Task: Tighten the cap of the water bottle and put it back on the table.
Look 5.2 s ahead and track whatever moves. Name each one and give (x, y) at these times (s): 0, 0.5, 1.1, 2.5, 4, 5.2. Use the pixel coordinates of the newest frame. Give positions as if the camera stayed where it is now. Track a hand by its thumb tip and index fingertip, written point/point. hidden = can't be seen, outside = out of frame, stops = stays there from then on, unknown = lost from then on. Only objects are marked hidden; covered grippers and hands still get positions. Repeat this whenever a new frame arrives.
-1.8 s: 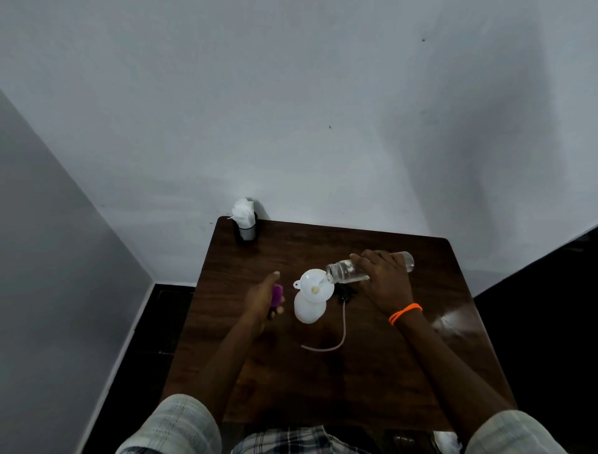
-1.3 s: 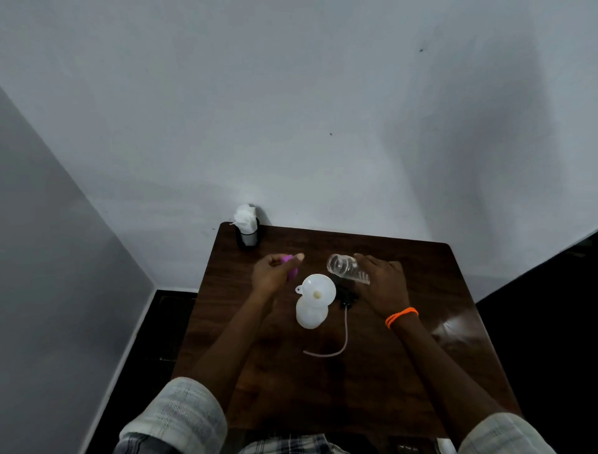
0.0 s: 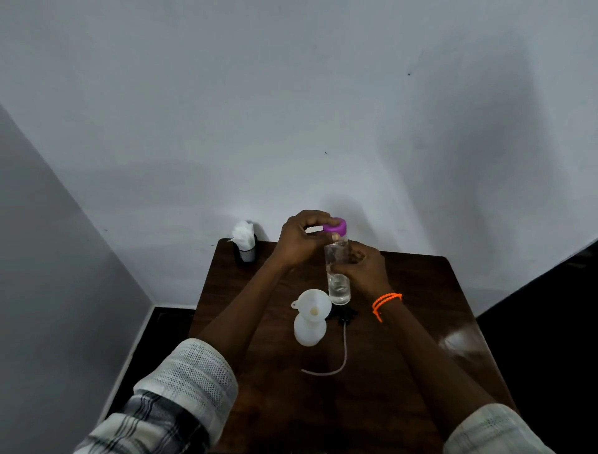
clear water bottle: (337, 268) (337, 259) (330, 254) (338, 248) (328, 249) (293, 245)
purple bottle cap: (335, 227) (339, 217) (337, 213) (346, 209) (325, 207) (294, 227)
left hand: (336, 237)/(336, 221) (327, 222)/(326, 211) (327, 211)/(328, 206) (330, 212)/(328, 211) (340, 212)/(319, 205) (289, 252)/(286, 245)
right hand: (331, 270)/(335, 254) (332, 261)/(335, 244) (325, 254)/(329, 237) (332, 250)/(338, 232) (321, 244)/(326, 226) (287, 252)/(294, 240)

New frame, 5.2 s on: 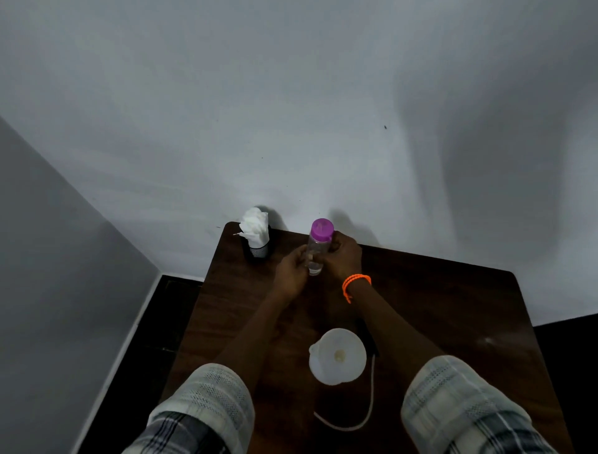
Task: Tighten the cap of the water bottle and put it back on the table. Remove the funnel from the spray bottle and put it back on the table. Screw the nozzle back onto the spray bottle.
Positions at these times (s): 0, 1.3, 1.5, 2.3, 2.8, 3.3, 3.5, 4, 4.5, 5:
white funnel: (341, 355) (341, 355) (343, 356) (346, 352) (354, 335) (355, 282) (349, 281) (351, 270) stops
left hand: (312, 261)/(309, 249) (308, 325)/(313, 325) (312, 342)/(316, 341) (317, 343)/(317, 337) (330, 322)/(332, 319) (338, 295)/(338, 286) (333, 292)/(332, 283) (339, 289)/(338, 271) (343, 291)/(339, 274) (317, 327)/(313, 314)
right hand: (309, 261)/(319, 244) (350, 312)/(350, 309) (354, 327)/(353, 325) (361, 338)/(361, 332) (373, 317)/(368, 314) (363, 285)/(363, 288) (359, 287)/(359, 284) (360, 276)/(361, 272) (367, 285)/(373, 279) (386, 328)/(388, 336)

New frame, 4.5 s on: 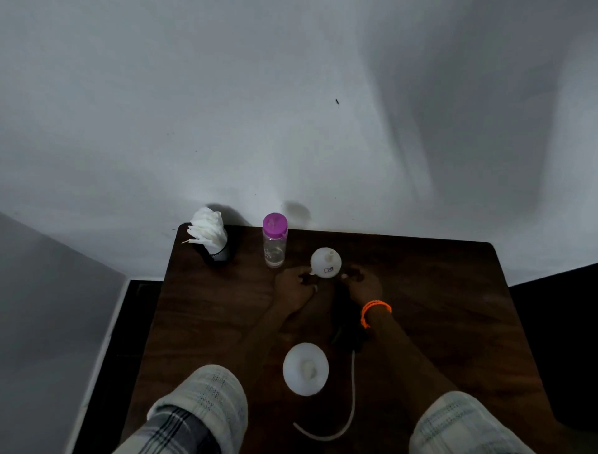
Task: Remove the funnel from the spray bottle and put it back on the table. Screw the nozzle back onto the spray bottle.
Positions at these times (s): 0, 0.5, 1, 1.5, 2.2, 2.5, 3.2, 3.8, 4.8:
white spray bottle: (306, 369) (306, 369) (306, 367) (311, 366) (292, 384) (292, 387) (305, 386) (315, 376) (324, 367)
black spray nozzle with tube: (349, 336) (349, 336) (349, 333) (367, 351) (419, 307) (413, 309) (385, 304) (328, 328) (332, 326)
left hand: (315, 289)/(310, 270) (289, 335)/(284, 321) (306, 410)/(289, 346) (323, 403)/(301, 344) (313, 434)/(282, 370) (310, 438)/(280, 374) (328, 445)/(298, 371) (337, 429)/(304, 352) (347, 416)/(318, 345)
right hand: (341, 278)/(348, 269) (363, 324)/(367, 331) (344, 350)/(360, 345) (355, 356)/(362, 355) (409, 297)/(411, 302) (399, 303)/(403, 307) (358, 337)/(399, 332) (313, 390)/(327, 345) (319, 375)/(340, 352)

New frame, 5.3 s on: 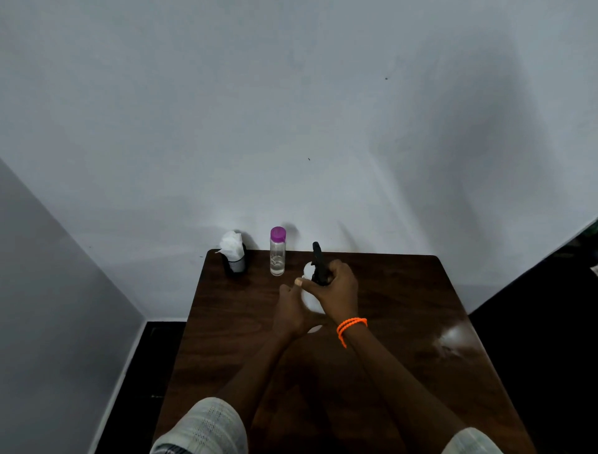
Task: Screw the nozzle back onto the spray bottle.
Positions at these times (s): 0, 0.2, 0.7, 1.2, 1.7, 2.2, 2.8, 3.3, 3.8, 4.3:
white spray bottle: (313, 306) (313, 302) (310, 296) (308, 294) (309, 294) (308, 293) (314, 301) (310, 310) (300, 302) (305, 304)
black spray nozzle with tube: (320, 265) (316, 260) (312, 253) (307, 251) (314, 252) (312, 252) (316, 249) (315, 261) (309, 262) (312, 258)
left hand: (333, 323)/(311, 286) (333, 315)/(318, 289) (327, 310)/(307, 276) (323, 309)/(302, 275) (328, 307)/(307, 277) (327, 302)/(306, 279) (324, 313)/(317, 280) (328, 322)/(307, 293) (316, 310)/(291, 290) (325, 315)/(293, 288)
right hand: (296, 282)/(320, 277) (298, 281)/(327, 282) (306, 277)/(311, 265) (305, 272)/(306, 260) (300, 271)/(313, 265) (298, 268)/(312, 266) (307, 274)/(311, 255) (306, 284)/(313, 263) (288, 279)/(314, 265) (291, 276)/(310, 262)

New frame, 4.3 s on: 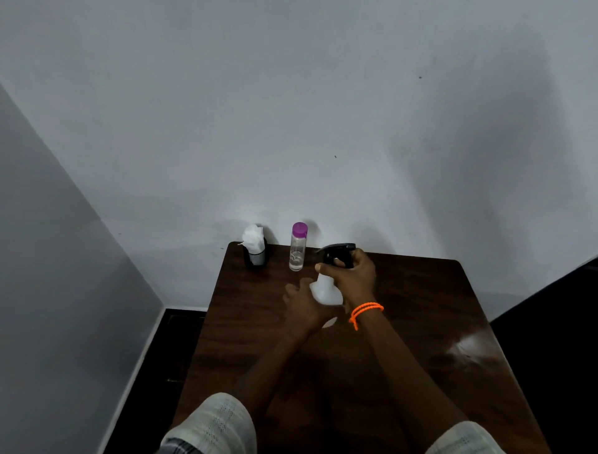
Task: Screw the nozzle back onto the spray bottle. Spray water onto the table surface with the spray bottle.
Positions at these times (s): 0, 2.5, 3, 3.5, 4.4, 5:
white spray bottle: (326, 299) (308, 398) (314, 399) (341, 406) (381, 410) (380, 345)
black spray nozzle with tube: (335, 254) (272, 346) (296, 337) (344, 340) (421, 358) (393, 302)
right hand: (315, 269)/(334, 257) (264, 366)/(279, 359) (281, 351)/(295, 352) (324, 345)/(336, 355) (396, 348)/(406, 370) (370, 327)/(384, 332)

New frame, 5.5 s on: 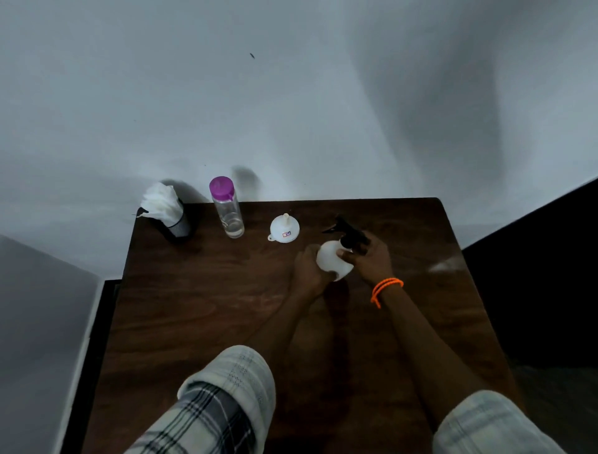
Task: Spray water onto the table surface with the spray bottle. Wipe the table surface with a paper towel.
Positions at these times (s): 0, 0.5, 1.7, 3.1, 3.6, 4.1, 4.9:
white spray bottle: (334, 260) (337, 225) (332, 223) stops
black spray nozzle with tube: (349, 235) (351, 200) (346, 196) stops
white paper towel: hidden hidden hidden (142, 211) (149, 208) (168, 267) (161, 258)
right hand: (340, 257)/(350, 243) (344, 224)/(352, 211) (178, 238)/(174, 230) (158, 217)/(157, 214) (158, 205)/(161, 201) (177, 270)/(184, 260) (158, 281)/(165, 261)

